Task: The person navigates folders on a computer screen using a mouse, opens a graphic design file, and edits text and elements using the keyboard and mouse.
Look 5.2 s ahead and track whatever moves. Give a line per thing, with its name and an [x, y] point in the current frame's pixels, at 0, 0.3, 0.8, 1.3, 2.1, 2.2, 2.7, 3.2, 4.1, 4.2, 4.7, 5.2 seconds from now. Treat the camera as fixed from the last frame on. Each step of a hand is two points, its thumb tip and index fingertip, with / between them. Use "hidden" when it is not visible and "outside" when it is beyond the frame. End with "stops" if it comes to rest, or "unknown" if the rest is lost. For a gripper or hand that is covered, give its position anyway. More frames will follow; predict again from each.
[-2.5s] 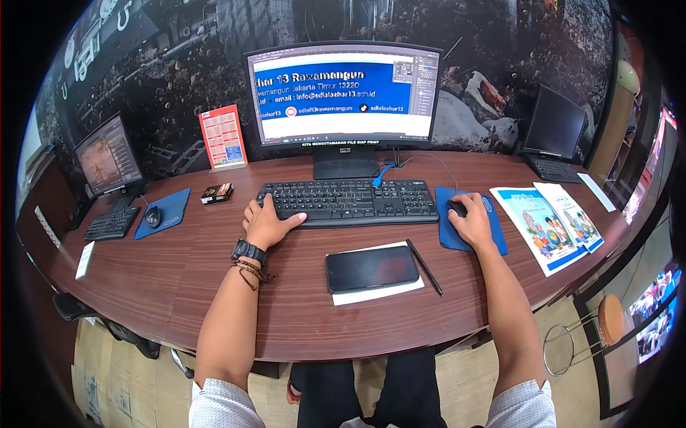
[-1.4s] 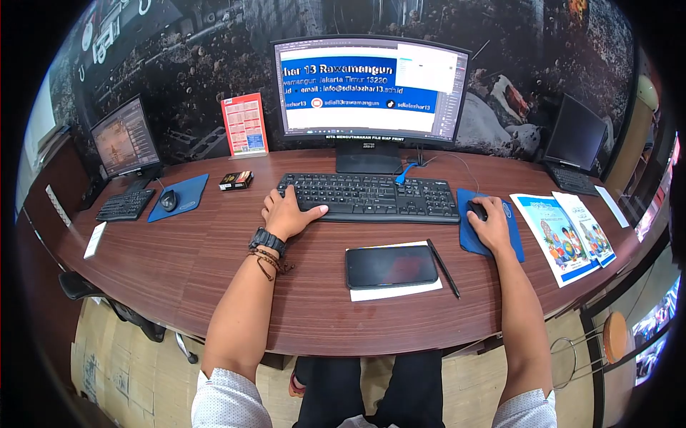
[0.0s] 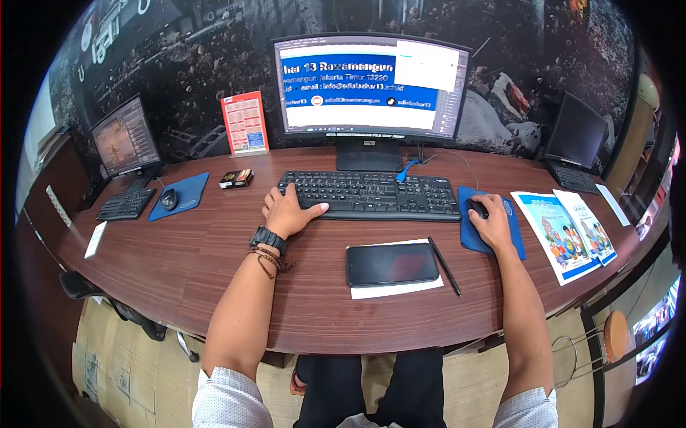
right hand: [473, 213]/[476, 199] [471, 215]/[472, 201] [471, 215]/[471, 202] [470, 216]/[472, 201] [468, 214]/[471, 200] [468, 214]/[471, 200] [454, 212]/[454, 199] [432, 210]/[436, 198] [459, 211]/[460, 208] unknown

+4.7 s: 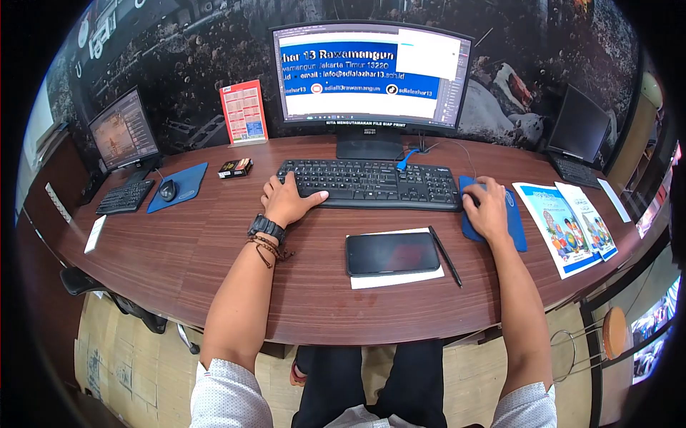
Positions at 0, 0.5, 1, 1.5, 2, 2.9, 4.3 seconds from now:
left hand: [327, 199]/[289, 175] [343, 186]/[316, 175] [318, 184]/[280, 177] [317, 185]/[284, 186] stops

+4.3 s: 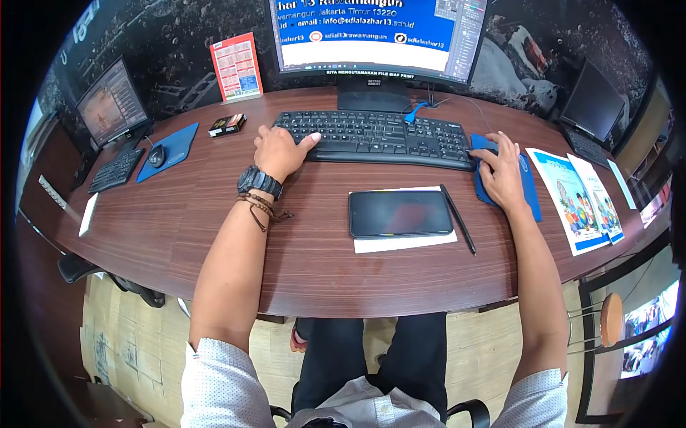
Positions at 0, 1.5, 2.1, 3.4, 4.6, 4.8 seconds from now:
left hand: [319, 141]/[280, 143] [318, 143]/[284, 129] [310, 141]/[285, 139] [309, 142]/[286, 133] [326, 147]/[292, 122] [326, 148]/[290, 121]
right hand: [485, 164]/[476, 151] [487, 158]/[491, 145] [486, 161]/[488, 149] stops

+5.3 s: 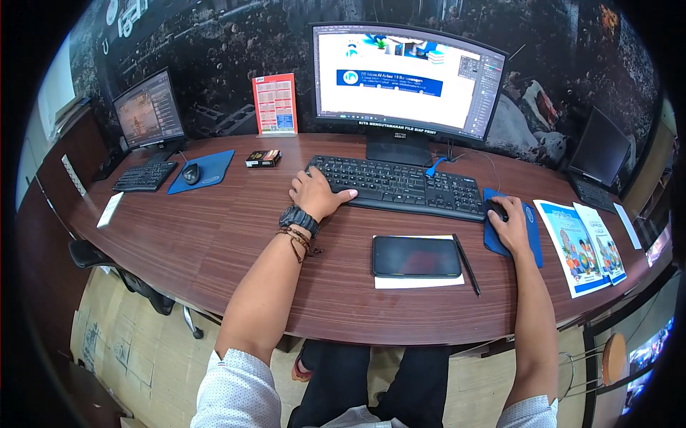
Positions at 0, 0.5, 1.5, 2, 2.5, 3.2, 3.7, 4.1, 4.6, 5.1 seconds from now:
left hand: [353, 194]/[311, 172] [353, 195]/[309, 179] [359, 195]/[320, 172] [366, 187]/[338, 170] [347, 183]/[309, 176] [357, 196]/[318, 173] [357, 196]/[320, 174] [357, 196]/[319, 174] [356, 197]/[318, 172] [355, 191]/[326, 178]
right hand: [493, 214]/[496, 200] [494, 216]/[495, 203] [495, 216]/[497, 202] [493, 217]/[495, 203] [493, 216]/[494, 202] [453, 218]/[452, 202] [455, 216]/[451, 207] [448, 216]/[448, 202] [490, 207]/[493, 195] [495, 214]/[498, 201]

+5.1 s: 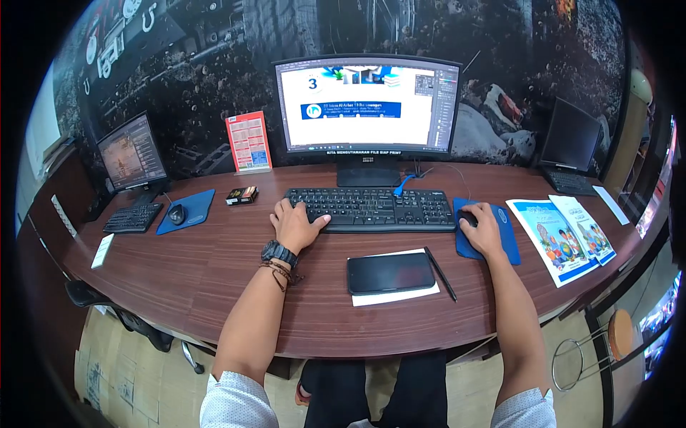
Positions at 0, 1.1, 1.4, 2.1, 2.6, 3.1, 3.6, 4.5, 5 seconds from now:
left hand: [327, 218]/[300, 209] [317, 216]/[295, 215] [317, 217]/[294, 214] [321, 215]/[315, 209] [320, 217]/[305, 200] [320, 218]/[301, 202] [320, 216]/[294, 213] [320, 217]/[338, 211] [326, 219]/[312, 194]

